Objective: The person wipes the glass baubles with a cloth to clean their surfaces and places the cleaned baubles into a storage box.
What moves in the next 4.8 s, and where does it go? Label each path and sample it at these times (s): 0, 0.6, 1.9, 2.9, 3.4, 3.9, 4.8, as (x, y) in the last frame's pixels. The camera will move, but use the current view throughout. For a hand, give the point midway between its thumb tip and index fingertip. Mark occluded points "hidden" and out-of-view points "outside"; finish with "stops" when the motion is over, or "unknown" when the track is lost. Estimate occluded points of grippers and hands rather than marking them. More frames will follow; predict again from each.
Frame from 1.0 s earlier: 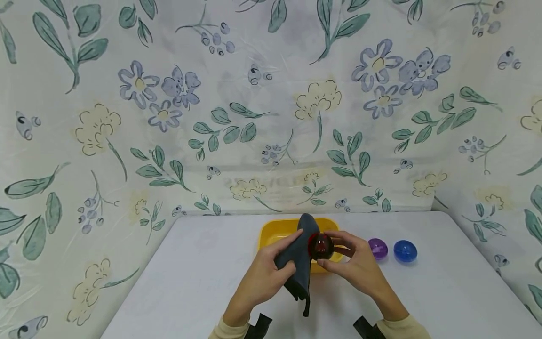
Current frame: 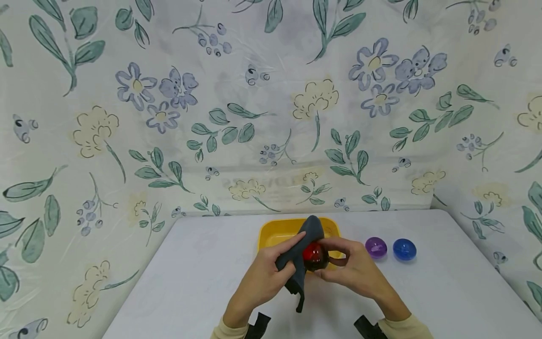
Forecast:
red glass bauble: (315, 256) (312, 258) (319, 245) (318, 253) (313, 260) (311, 261) (318, 244)
right hand: (301, 256) (299, 256) (305, 244) (301, 252) (297, 260) (296, 259) (305, 242)

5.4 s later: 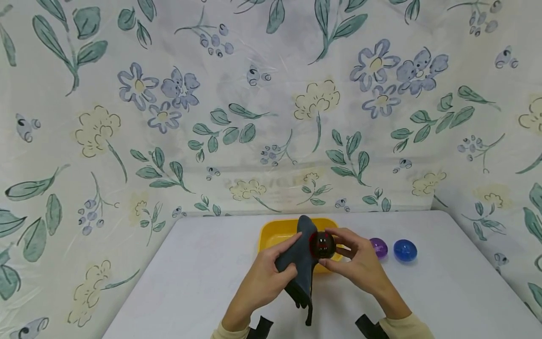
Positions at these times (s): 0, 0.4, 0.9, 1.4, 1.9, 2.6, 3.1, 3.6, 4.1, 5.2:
red glass bauble: (323, 246) (322, 249) (317, 257) (314, 260) (316, 254) (320, 246) (321, 249) (317, 256) (312, 263) (313, 257)
right hand: (308, 242) (305, 247) (301, 255) (299, 257) (301, 252) (306, 243) (304, 245) (300, 254) (296, 261) (298, 255)

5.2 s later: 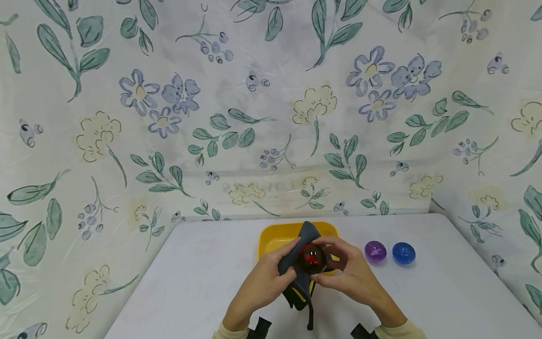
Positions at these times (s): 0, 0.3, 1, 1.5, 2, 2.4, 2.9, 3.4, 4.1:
red glass bauble: (313, 259) (314, 256) (319, 250) (319, 252) (315, 260) (311, 266) (311, 265) (314, 255) (321, 252)
right hand: (298, 257) (299, 254) (304, 247) (303, 250) (299, 260) (297, 265) (297, 262) (300, 252) (304, 249)

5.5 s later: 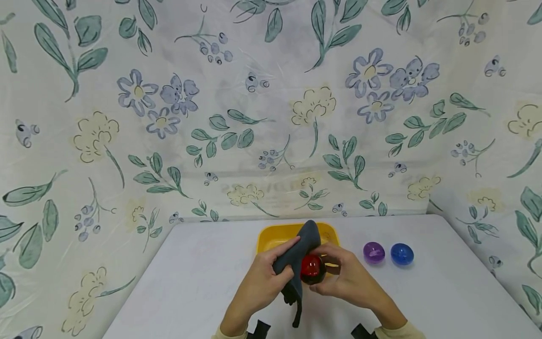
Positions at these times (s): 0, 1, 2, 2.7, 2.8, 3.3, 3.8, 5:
dark gray and yellow cloth: (293, 259) (292, 263) (293, 262) (294, 256) (293, 257) (292, 261) (296, 273) (296, 297)
red glass bauble: (313, 268) (309, 261) (315, 252) (313, 262) (311, 264) (309, 272) (314, 271) (315, 267)
left hand: (284, 250) (282, 251) (280, 251) (285, 251) (285, 251) (284, 255) (287, 259) (270, 276)
right hand: (294, 268) (293, 257) (300, 248) (296, 259) (294, 262) (294, 270) (299, 268) (300, 264)

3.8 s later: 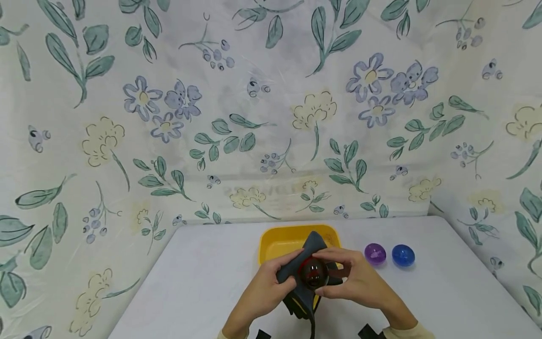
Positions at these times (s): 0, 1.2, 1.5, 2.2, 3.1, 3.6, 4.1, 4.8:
dark gray and yellow cloth: (297, 275) (296, 299) (291, 300) (274, 310) (263, 317) stops
red glass bauble: (314, 273) (306, 269) (309, 264) (308, 256) (297, 236) (291, 230) (283, 235) (275, 246)
left hand: (288, 261) (271, 277) (262, 277) (244, 291) (230, 302) stops
right hand: (300, 270) (301, 266) (304, 261) (303, 252) (292, 235) (281, 230) (272, 234) (266, 246)

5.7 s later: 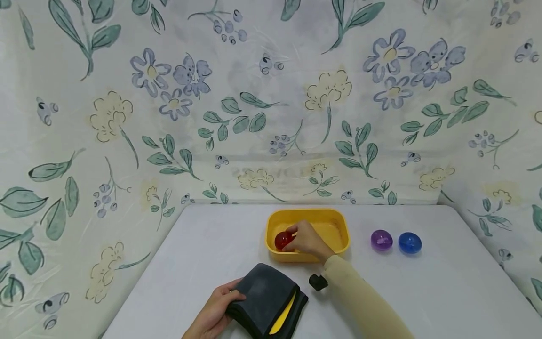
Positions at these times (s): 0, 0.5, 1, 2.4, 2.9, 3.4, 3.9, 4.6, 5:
dark gray and yellow cloth: (267, 300) (267, 300) (267, 301) (267, 301) (268, 301) (268, 299) (268, 300) (268, 274) (269, 251)
red glass bauble: (285, 242) (283, 242) (315, 246) stops
purple glass bauble: (382, 241) (382, 241) (382, 241) (382, 241) (382, 241) (379, 241) (375, 241) (357, 229) (337, 224)
left hand: (235, 285) (235, 285) (235, 285) (235, 285) (236, 285) (236, 284) (236, 284) (238, 258) (240, 238)
right hand: (271, 239) (269, 236) (288, 219) (371, 229) (366, 236) (365, 238) (360, 240) (345, 226) (325, 221)

